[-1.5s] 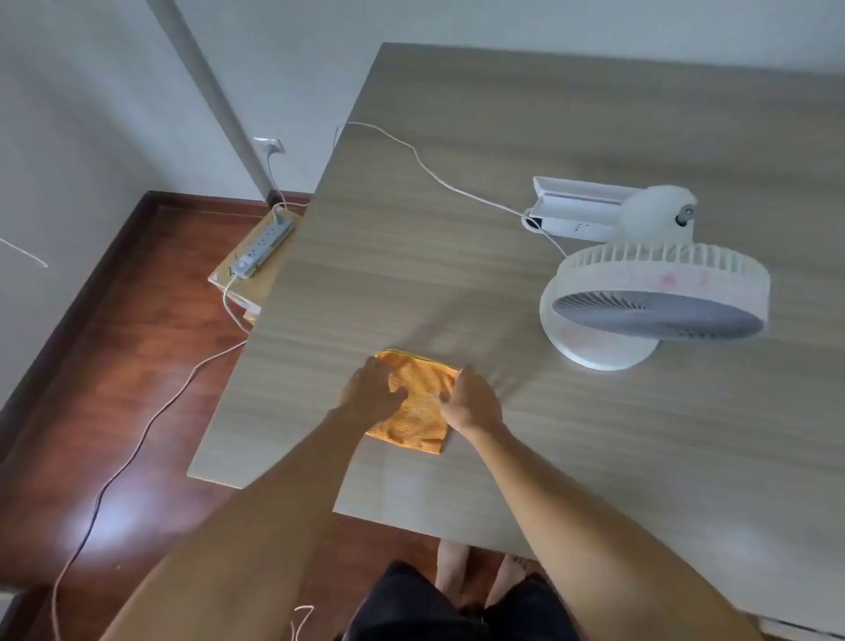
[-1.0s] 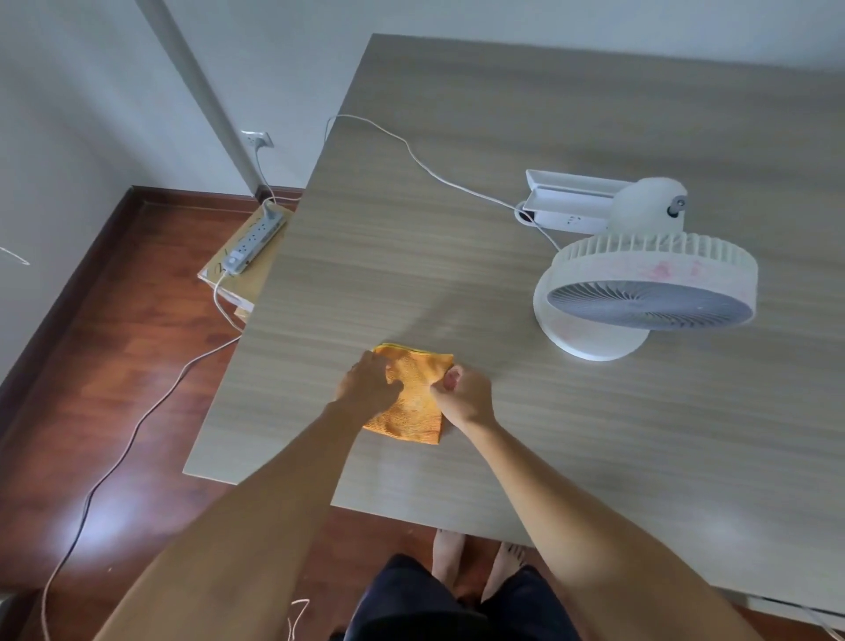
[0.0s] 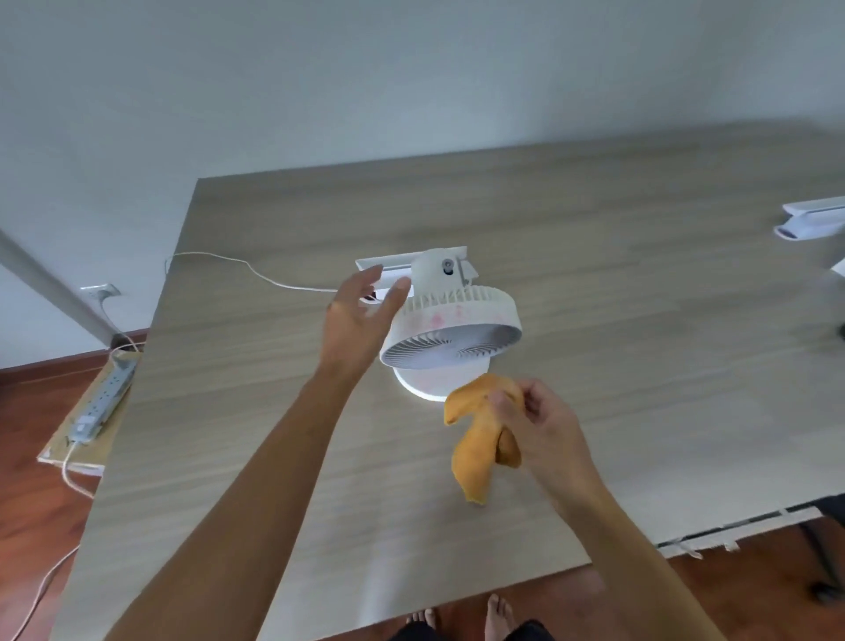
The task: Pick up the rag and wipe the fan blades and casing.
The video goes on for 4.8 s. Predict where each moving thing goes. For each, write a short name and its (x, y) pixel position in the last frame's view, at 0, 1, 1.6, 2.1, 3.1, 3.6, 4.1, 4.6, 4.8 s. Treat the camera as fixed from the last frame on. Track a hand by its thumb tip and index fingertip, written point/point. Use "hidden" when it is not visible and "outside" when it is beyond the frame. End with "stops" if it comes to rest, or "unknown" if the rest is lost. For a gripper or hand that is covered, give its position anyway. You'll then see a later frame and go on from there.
orange rag: (483, 430) (503, 358) (490, 297) (501, 348) (519, 334) (520, 297) (513, 300) (516, 339) (513, 355)
left hand: (403, 281)/(385, 270) (428, 345)/(411, 298) (431, 348)/(416, 300) (432, 350)/(415, 300) (437, 340)/(418, 293) (449, 338)/(427, 298) (450, 339)/(431, 305) (446, 341)/(428, 298) (442, 343)/(426, 296)
right hand: (494, 396)/(494, 401) (516, 327)/(517, 307) (458, 324)/(452, 300) (524, 320)/(518, 304) (534, 306)/(513, 305) (484, 300)/(487, 277) (467, 312)/(464, 290) (535, 305)/(519, 299) (531, 313)/(516, 312)

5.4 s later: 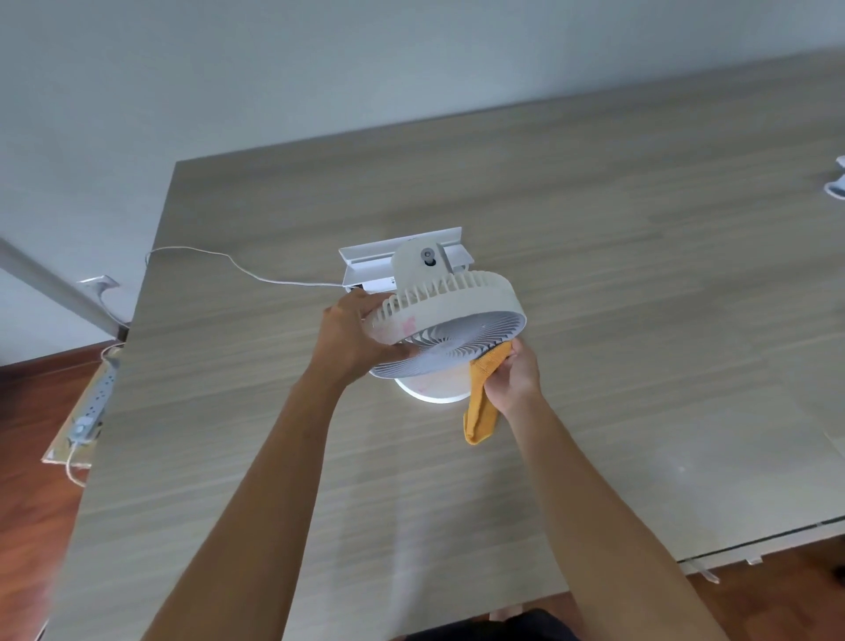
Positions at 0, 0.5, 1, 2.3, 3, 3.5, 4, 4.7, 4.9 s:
orange rag: (485, 386) (512, 330) (500, 311) (482, 335) (456, 329) (436, 340) (426, 350) stops
white desk fan: (441, 321) (445, 321) (404, 324) (456, 324) (455, 318) (448, 313) (439, 314) (448, 314) (448, 314)
left hand: (415, 353)/(396, 298) (426, 351)/(405, 297) (427, 347)/(416, 303) (486, 331)/(457, 283) (469, 315)/(406, 273) (388, 315)/(371, 278) (393, 318)/(381, 285) (412, 312)/(413, 276) (403, 307)/(403, 273)
right hand: (498, 338)/(484, 331) (528, 297)/(518, 279) (422, 322)/(420, 289) (543, 316)/(502, 299) (508, 345)/(494, 302) (485, 335)/(492, 297) (443, 335)/(460, 272) (463, 343)/(455, 292) (455, 342)/(452, 288)

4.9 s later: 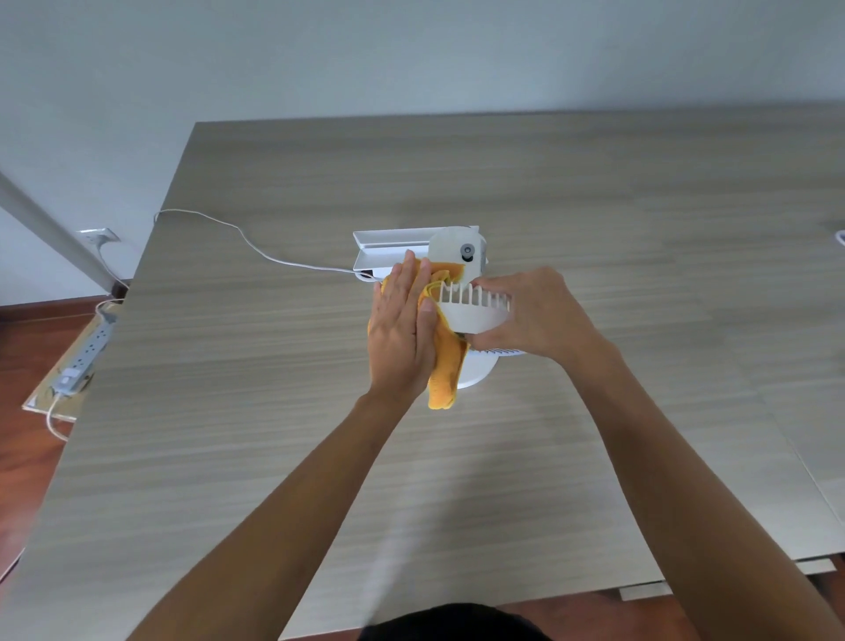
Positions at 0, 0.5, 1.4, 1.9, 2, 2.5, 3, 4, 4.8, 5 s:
orange rag: (442, 341) (420, 336) (402, 350) (396, 315) (392, 297) (430, 327) (464, 328) (376, 324) (375, 297) (410, 271)
white desk fan: (465, 309) (457, 309) (453, 309) (457, 312) (462, 311) (461, 311) (442, 309) (451, 306) (459, 300) (464, 303)
left hand: (421, 296)/(424, 262) (384, 290)/(383, 266) (382, 307)/(406, 306) (412, 298)/(413, 270) (435, 300)/(439, 269) (427, 321)/(415, 273) (455, 326)/(474, 311) (370, 361)/(381, 353) (376, 344)/(389, 325) (399, 330)/(416, 274)
right hand: (469, 338)/(471, 284) (471, 338)/(477, 285) (482, 335)/(479, 281) (477, 339)/(478, 284) (473, 338)/(477, 288) (475, 334)/(476, 286) (473, 339)/(500, 316) (489, 335)/(481, 283) (490, 315)/(489, 279) (491, 322)/(489, 276)

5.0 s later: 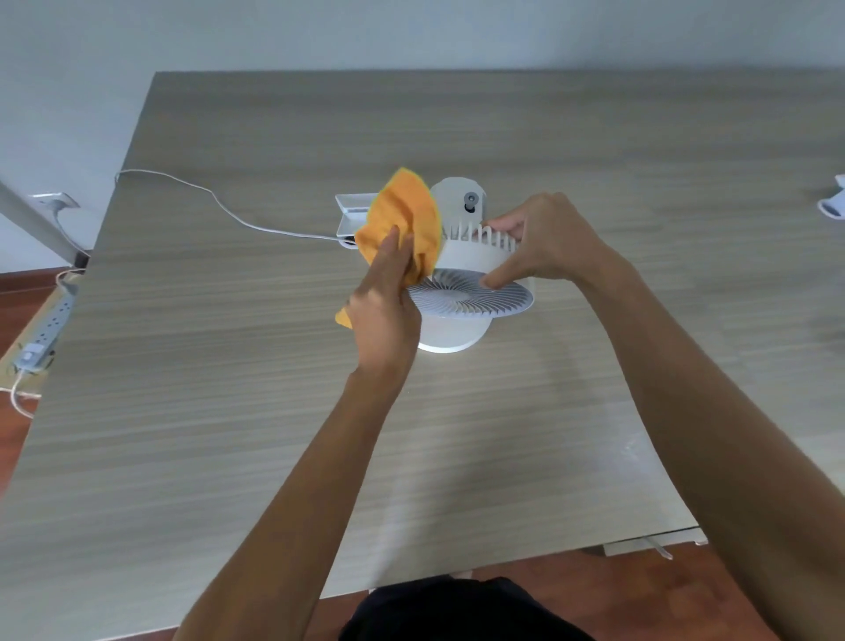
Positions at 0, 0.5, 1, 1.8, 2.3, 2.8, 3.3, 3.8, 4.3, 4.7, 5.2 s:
orange rag: (399, 231) (415, 274) (541, 282) (509, 262) (510, 282) (500, 271) (506, 276) (510, 279) (539, 283) (504, 227) (503, 236)
left hand: (388, 295)/(405, 236) (405, 282)/(404, 255) (434, 252)/(421, 231) (449, 245)/(441, 202) (442, 242)/(433, 199) (441, 241)/(432, 200) (443, 246)/(436, 204) (445, 248)/(437, 205) (443, 248)/(432, 205) (444, 254)/(433, 209) (439, 262)/(430, 216)
right hand: (484, 286)/(482, 239) (494, 276)/(512, 182) (561, 269)/(572, 241) (514, 261)/(536, 213) (512, 277)/(543, 229) (504, 262)/(538, 211) (506, 274)/(524, 231) (503, 273)/(528, 241) (546, 266)/(541, 260) (505, 251)/(494, 202) (498, 253)/(493, 209)

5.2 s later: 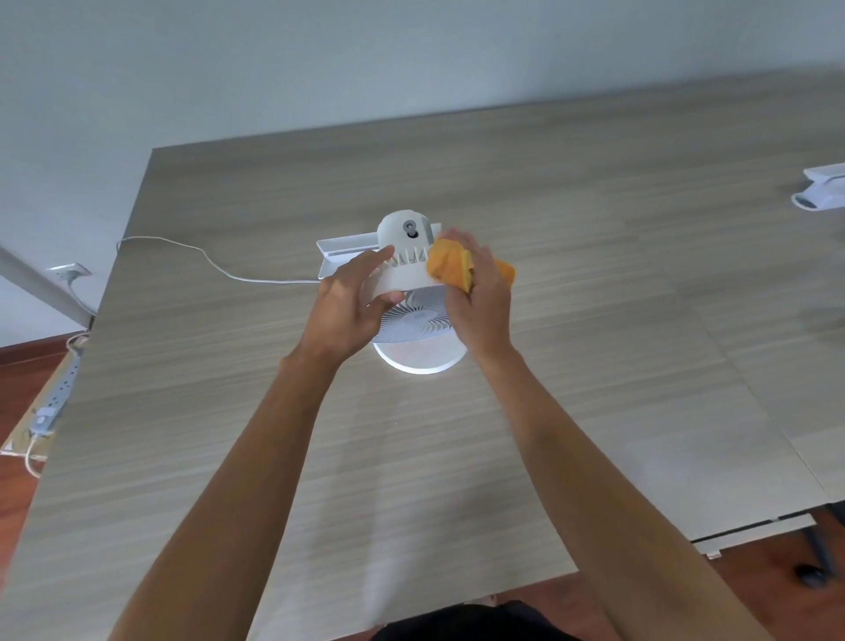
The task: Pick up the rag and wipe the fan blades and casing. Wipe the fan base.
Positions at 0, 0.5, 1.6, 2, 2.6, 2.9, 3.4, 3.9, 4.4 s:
orange rag: (458, 266) (480, 331) (487, 388) (476, 391) (479, 397) (483, 374) (474, 344) (473, 371) (474, 387)
white desk fan: (419, 292) (425, 292) (422, 292) (422, 292) (422, 292) (422, 292) (425, 290) (414, 313) (405, 343)
left hand: (399, 296)/(387, 255) (401, 303)/(393, 257) (392, 400)/(339, 369) (390, 389)/(352, 362) (396, 406)/(369, 375) (405, 399)/(369, 363) (412, 373)/(374, 327) (400, 397)/(356, 346) (383, 439)/(352, 378)
right hand: (455, 281)/(446, 242) (493, 299)/(477, 298) (483, 374)/(483, 373) (469, 375)/(472, 375) (469, 391)/(471, 386) (480, 369)/(489, 354) (470, 336)/(478, 325) (464, 362)/(472, 347) (467, 374)/(473, 361)

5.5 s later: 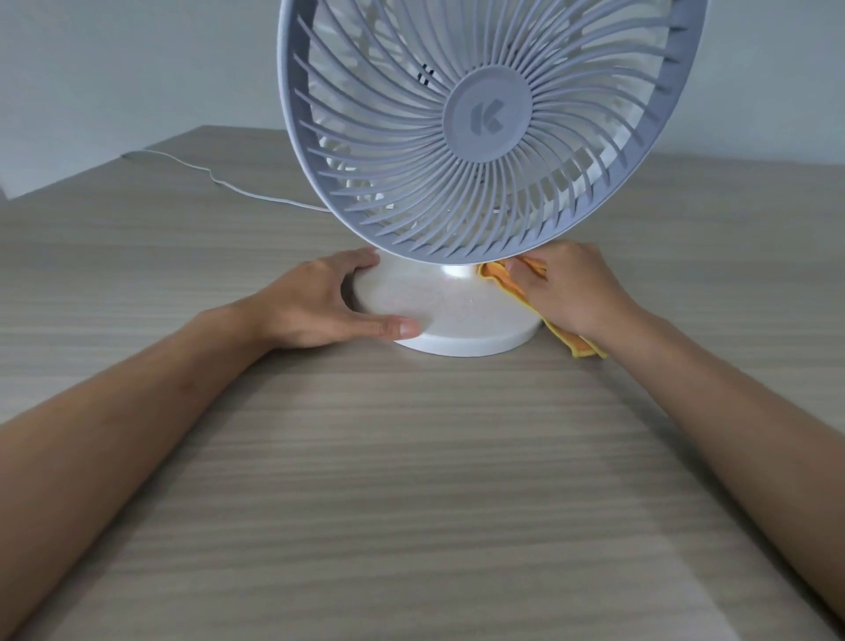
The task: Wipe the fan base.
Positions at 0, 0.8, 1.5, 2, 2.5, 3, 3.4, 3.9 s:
orange rag: (528, 293) (531, 294) (537, 299) (488, 300) (503, 326) (474, 331) (468, 329) (443, 313)
left hand: (415, 327)/(389, 256) (413, 330)/(389, 255) (415, 332)/(393, 252) (412, 332)/(390, 253) (420, 322)/(383, 254) (442, 300)/(402, 249) (432, 292)/(410, 255) (468, 319)/(431, 239)
right hand: (511, 254)/(505, 260) (512, 260)/(501, 254) (521, 258)/(510, 255) (492, 289)/(496, 313) (495, 292)/(491, 289) (500, 267)/(494, 269) (499, 287)/(500, 276) (501, 299)/(498, 282)

